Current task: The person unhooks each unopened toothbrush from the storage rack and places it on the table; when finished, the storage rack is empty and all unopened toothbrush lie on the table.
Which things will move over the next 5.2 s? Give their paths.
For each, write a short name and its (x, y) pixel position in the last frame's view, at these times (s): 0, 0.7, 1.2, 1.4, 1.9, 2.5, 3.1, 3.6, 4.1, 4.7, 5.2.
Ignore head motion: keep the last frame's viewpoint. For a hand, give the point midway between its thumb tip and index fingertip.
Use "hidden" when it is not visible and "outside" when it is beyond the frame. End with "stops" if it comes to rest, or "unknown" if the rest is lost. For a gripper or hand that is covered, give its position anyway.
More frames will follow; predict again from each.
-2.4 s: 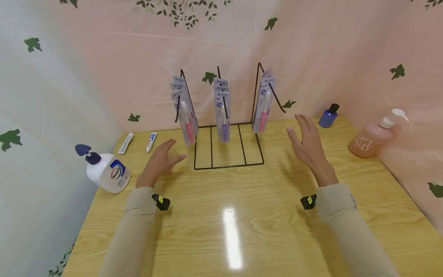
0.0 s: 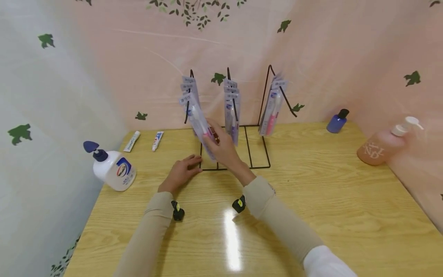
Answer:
packaged pink toothbrush: (199, 127) (199, 147) (212, 175) (217, 187) (220, 201) (219, 207) (215, 213) stops
packaged pink toothbrush: hidden (195, 109) (195, 109) (195, 109) (195, 109) (195, 109) (195, 109) (195, 109) (191, 110) (194, 121) (196, 140)
right hand: (204, 127) (204, 147) (213, 170) (218, 182) (219, 192) (217, 199) (214, 195) (200, 134) (198, 108) (199, 112) (199, 129)

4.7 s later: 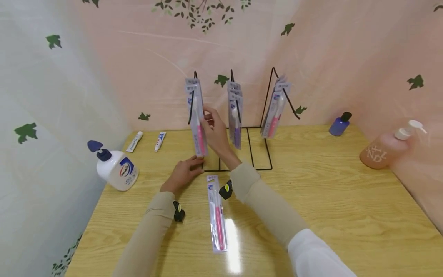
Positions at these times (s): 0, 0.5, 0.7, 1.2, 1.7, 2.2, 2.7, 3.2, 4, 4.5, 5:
packaged pink toothbrush: (197, 122) (199, 141) (197, 149) (212, 166) (238, 200) (233, 212) (231, 217) stops
packaged purple toothbrush: hidden (198, 104) (198, 104) (198, 104) (198, 104) (198, 104) (198, 104) (198, 104) (195, 108) (197, 126) (203, 149)
right hand: (202, 113) (202, 130) (201, 139) (217, 155) (241, 185) (236, 196) (235, 199) (209, 147) (201, 105) (202, 116) (205, 139)

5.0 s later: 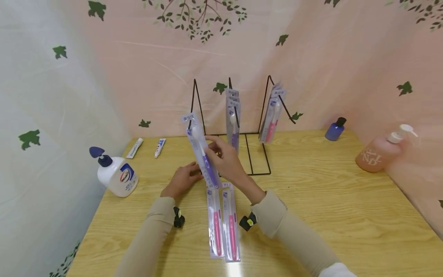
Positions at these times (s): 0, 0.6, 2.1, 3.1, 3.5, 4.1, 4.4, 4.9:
packaged purple toothbrush: (203, 152) (221, 170) (247, 224) stops
packaged purple toothbrush: (233, 128) (233, 128) (233, 128) (235, 138) (243, 158) (267, 205) (266, 223) (264, 226)
right hand: (204, 143) (225, 162) (248, 175) (240, 130) (249, 148) (270, 186) (269, 203) (265, 182)

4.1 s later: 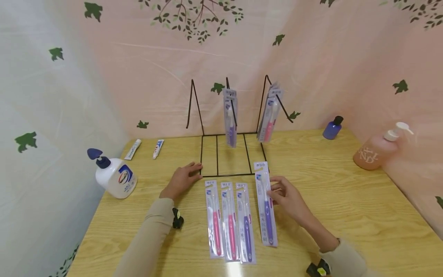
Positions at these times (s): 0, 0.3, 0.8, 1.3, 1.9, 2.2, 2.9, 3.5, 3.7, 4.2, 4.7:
packaged purple toothbrush: (266, 204) (265, 222) stops
packaged purple toothbrush: (230, 121) (230, 121) (230, 121) (230, 121) (232, 130) (239, 146) (267, 178) (282, 214) (282, 218) stops
right hand: (268, 186) (267, 202) (263, 181) (244, 130) (238, 124) (243, 137) (270, 166) (284, 196) (284, 202) (273, 178) (244, 128)

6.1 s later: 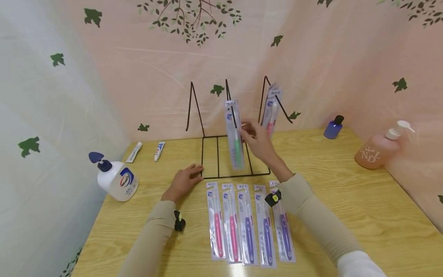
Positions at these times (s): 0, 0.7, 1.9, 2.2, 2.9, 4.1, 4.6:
packaged green toothbrush: (235, 135) (250, 166) (303, 220) (303, 225) stops
packaged pink toothbrush: (271, 115) (271, 115) (271, 115) (271, 115) (271, 115) (284, 140) (297, 156)
right hand: (239, 126) (256, 156) (303, 202) (306, 200) (286, 125) (290, 129) (303, 143)

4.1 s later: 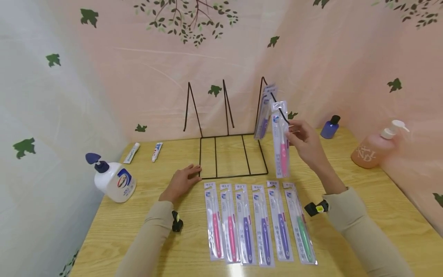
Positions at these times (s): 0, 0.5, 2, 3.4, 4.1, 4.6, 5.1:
packaged pink toothbrush: (281, 140) (294, 156) (319, 220) stops
packaged purple toothbrush: (264, 115) (264, 115) (264, 115) (264, 114) (273, 125) (288, 147) (309, 158)
right hand: (287, 129) (299, 143) (318, 200) (271, 113) (278, 119) (294, 138) (316, 152)

